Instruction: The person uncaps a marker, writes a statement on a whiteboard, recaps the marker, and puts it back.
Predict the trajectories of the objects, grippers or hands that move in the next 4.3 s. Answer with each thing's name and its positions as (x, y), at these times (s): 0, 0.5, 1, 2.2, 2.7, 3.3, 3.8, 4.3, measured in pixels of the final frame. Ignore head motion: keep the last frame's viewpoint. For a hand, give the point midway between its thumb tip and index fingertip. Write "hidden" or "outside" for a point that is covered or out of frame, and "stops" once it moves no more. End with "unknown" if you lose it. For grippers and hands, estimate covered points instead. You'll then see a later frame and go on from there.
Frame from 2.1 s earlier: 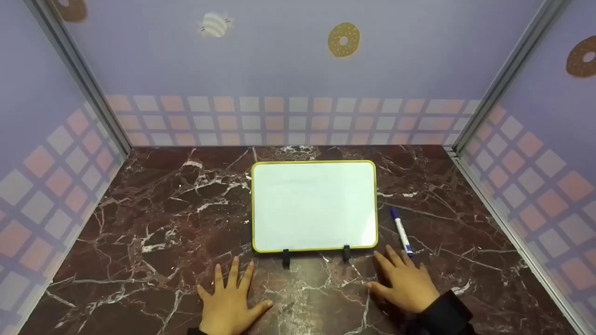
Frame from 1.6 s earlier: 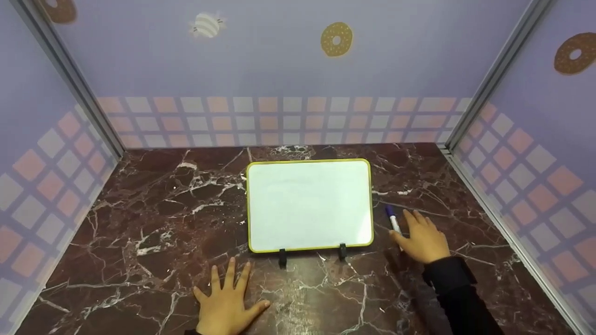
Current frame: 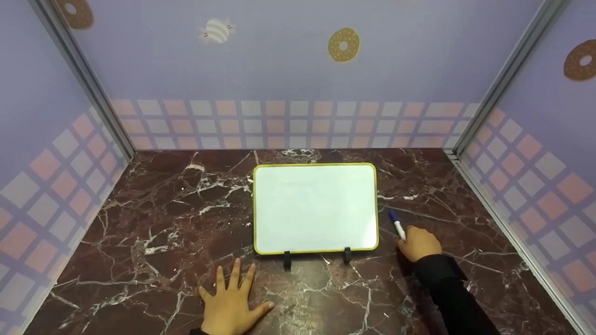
white and blue marker: (402, 234) (403, 220) (391, 208) (329, 227) (321, 234) (304, 243) (301, 249) (300, 251)
blue marker cap: (393, 216) (392, 198) (379, 183) (310, 207) (301, 214) (283, 225) (280, 231) (278, 233)
right hand: (401, 238) (402, 223) (390, 211) (330, 231) (322, 236) (306, 246) (300, 251) (298, 254)

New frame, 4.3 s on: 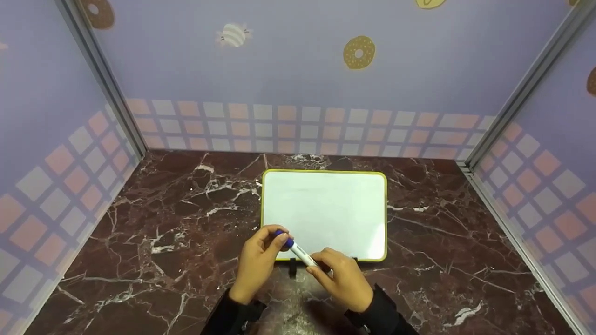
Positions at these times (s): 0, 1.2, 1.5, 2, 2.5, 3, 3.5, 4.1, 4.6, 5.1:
blue marker cap: (285, 239) (227, 219) (222, 219) (225, 229) (226, 247) (225, 248) stops
left hand: (285, 230) (230, 209) (220, 209) (232, 223) (227, 242) (224, 238) (247, 226) (302, 240) (300, 239) (297, 239)

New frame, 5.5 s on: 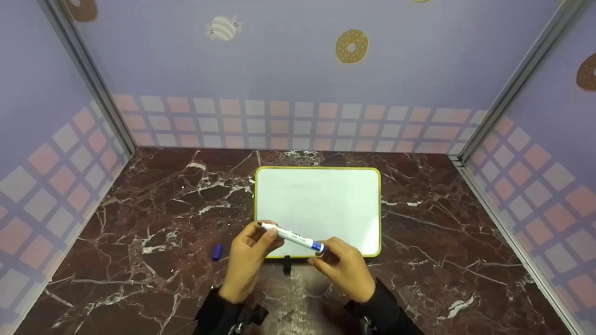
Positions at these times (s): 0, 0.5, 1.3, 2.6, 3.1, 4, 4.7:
white and blue marker: (292, 237) (317, 250) (323, 260) (348, 240) (348, 228) (316, 216) (309, 212)
left hand: (275, 225) (294, 236) (302, 243) (253, 208) stops
right hand: (308, 252) (309, 247) (308, 251) (332, 229) (330, 218) (301, 208) (294, 203)

